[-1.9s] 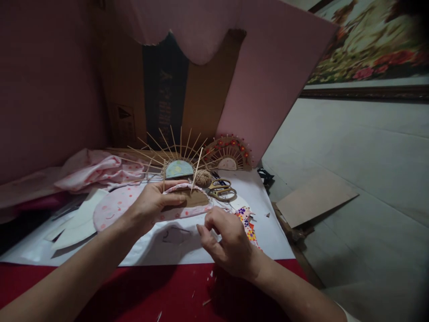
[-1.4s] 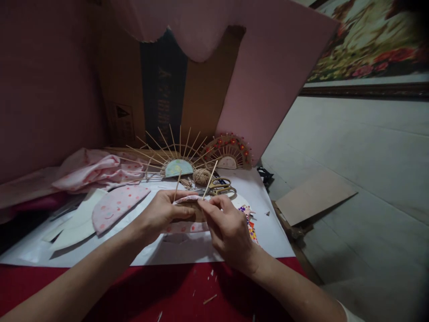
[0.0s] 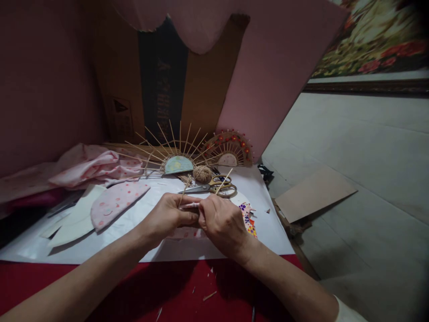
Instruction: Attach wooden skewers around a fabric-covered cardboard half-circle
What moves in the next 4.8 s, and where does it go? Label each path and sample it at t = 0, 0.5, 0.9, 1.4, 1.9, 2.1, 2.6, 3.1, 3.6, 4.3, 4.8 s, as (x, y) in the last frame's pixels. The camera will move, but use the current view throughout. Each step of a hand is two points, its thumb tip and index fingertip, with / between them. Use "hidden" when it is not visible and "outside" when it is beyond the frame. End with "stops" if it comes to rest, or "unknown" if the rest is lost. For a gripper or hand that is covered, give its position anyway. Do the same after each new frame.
fabric-edged cardboard half-circle with attached skewer: (190, 219) (190, 222) (183, 195) (183, 195) (191, 214) (188, 213) (190, 214) (194, 207) (191, 216) (191, 218) (190, 222)
wooden skewer: (184, 194) (182, 193) (158, 170) (158, 170) (177, 185) (176, 184) (177, 185) (175, 181) (174, 184) (179, 186) (183, 188)
left hand: (205, 220)/(211, 204) (199, 215)/(206, 200) (187, 193)/(190, 179) (186, 193)/(188, 180) (201, 213)/(204, 197) (201, 210)/(203, 196) (201, 211)/(202, 196) (199, 205)/(199, 192) (195, 193)/(195, 204) (200, 197)/(195, 207) (200, 203)/(196, 208)
right hand: (204, 206)/(203, 211) (204, 212)/(204, 217) (206, 232)/(201, 236) (200, 238)/(194, 238) (206, 214)/(200, 194) (201, 218)/(197, 200) (201, 218)/(198, 198) (211, 200)/(209, 201) (206, 209)/(205, 209) (206, 210)/(208, 212) (205, 212)/(204, 214)

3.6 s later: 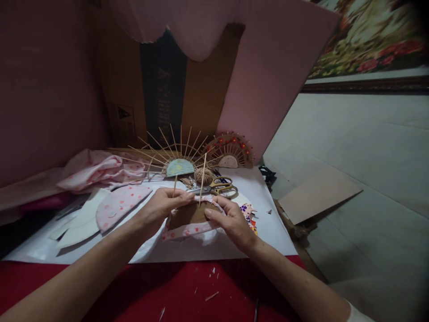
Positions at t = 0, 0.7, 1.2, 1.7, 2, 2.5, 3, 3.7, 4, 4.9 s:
fabric-edged cardboard half-circle with attached skewer: (192, 217) (192, 218) (191, 223) (189, 224) (190, 226) (197, 210) (193, 189) (182, 179) (181, 180) (146, 138)
floral-patterned hot glue gun: (249, 216) (249, 216) (249, 216) (249, 216) (249, 216) (249, 216) (249, 216) (259, 216) (271, 211) (234, 197)
wooden skewer: (175, 186) (179, 188) (184, 190) (185, 190) (187, 190) (181, 188) (167, 177) (154, 170) (155, 170) (93, 128)
left hand: (196, 194)/(196, 205) (200, 198)/(196, 208) (201, 204)/(197, 209) (201, 203)/(197, 209) (202, 204)/(197, 210) (199, 197)/(200, 204) (193, 193)/(188, 191) (182, 184)/(173, 184) (182, 183)/(174, 183) (146, 146)/(138, 146)
right hand: (207, 210)/(205, 210) (207, 211)/(209, 213) (205, 213)/(205, 215) (205, 211)/(203, 214) (201, 215)/(200, 212) (209, 204)/(209, 202) (237, 184)/(238, 192) (259, 221)/(260, 208) (261, 214)/(258, 199) (223, 198)/(220, 194)

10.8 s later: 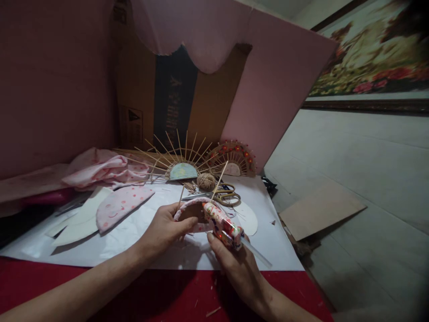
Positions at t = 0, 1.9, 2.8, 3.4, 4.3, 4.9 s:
right hand: (212, 236)/(208, 230) (215, 229)/(211, 248) (212, 229)/(211, 245) (213, 226)/(216, 244) (212, 230)/(218, 257) (216, 226)/(218, 248)

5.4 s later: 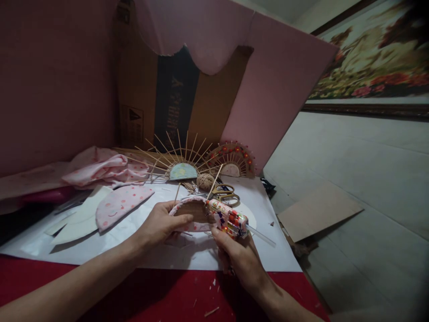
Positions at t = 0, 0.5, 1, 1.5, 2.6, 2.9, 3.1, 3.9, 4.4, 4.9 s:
fabric-edged cardboard half-circle with attached skewer: (192, 214) (193, 215) (193, 216) (193, 217) (191, 215) (192, 216) (184, 203) (180, 195) (198, 211) (202, 220)
floral-patterned hot glue gun: (228, 218) (227, 219) (226, 220) (223, 221) (223, 220) (230, 218) (250, 204) (238, 223) (249, 232) (249, 232)
wooden skewer: (177, 195) (177, 196) (176, 196) (178, 197) (174, 196) (174, 197) (161, 190) (154, 184) (174, 192) (165, 207)
left hand: (198, 217)/(194, 215) (198, 217)/(196, 212) (198, 216)/(196, 212) (198, 220)/(198, 210) (196, 216)/(195, 209) (195, 217)/(196, 212) (185, 205)/(176, 208) (178, 197)/(165, 206) (195, 210)/(193, 212) (177, 191)/(182, 202)

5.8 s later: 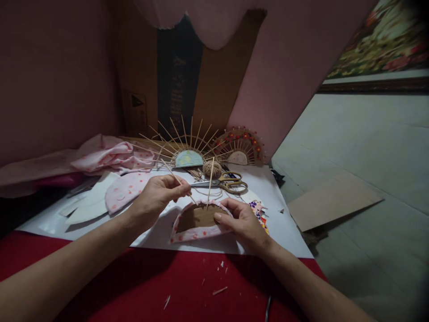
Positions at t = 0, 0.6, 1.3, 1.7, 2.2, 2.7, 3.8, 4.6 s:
fabric-edged cardboard half-circle with attached skewer: (200, 221) (198, 227) stops
wooden skewer: (178, 181) (188, 183) (191, 188) (189, 186) (191, 187) (192, 188) (192, 183) (191, 183)
left hand: (193, 186)/(189, 193) (202, 185)/(198, 195) (202, 189)/(196, 196) (203, 191)/(194, 197) (201, 187)/(200, 197) (200, 187)/(196, 198) (204, 201)/(203, 198) (202, 207)/(202, 196)

